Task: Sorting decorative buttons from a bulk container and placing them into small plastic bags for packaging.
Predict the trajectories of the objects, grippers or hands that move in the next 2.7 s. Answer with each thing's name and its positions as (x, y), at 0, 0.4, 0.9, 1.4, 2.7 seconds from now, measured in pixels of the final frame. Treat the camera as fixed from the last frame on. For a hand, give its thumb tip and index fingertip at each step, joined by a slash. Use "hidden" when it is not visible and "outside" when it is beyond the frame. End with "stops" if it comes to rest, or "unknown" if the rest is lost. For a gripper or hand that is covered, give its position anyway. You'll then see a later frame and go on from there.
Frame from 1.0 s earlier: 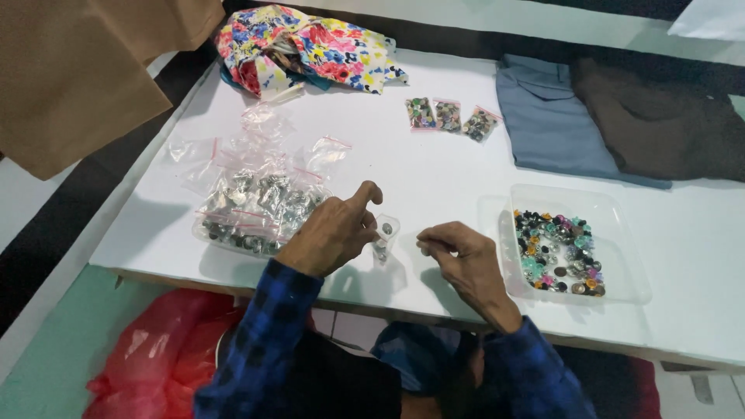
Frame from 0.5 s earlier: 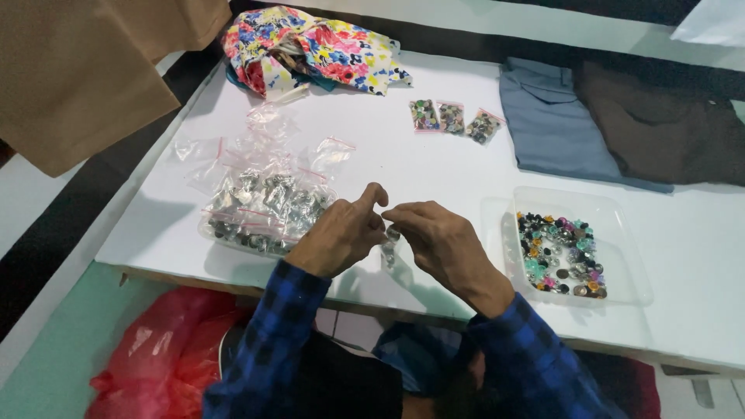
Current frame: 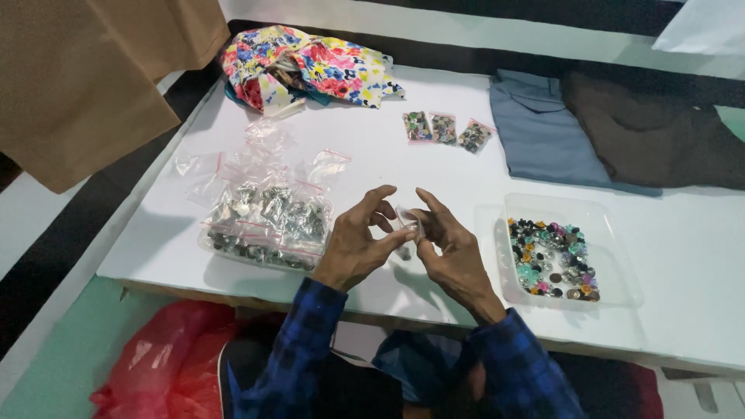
small clear zip bag with silver buttons: (406, 235) (397, 240) (397, 243) (395, 248) (402, 230)
left hand: (413, 235)/(399, 201) (411, 226)/(395, 214) (406, 223)/(393, 215) (400, 221)/(387, 208) (397, 212)/(396, 207)
right hand: (420, 242)/(419, 189) (411, 226)/(410, 201) (412, 221)/(407, 209) (405, 225)/(409, 202) (401, 238)/(401, 222)

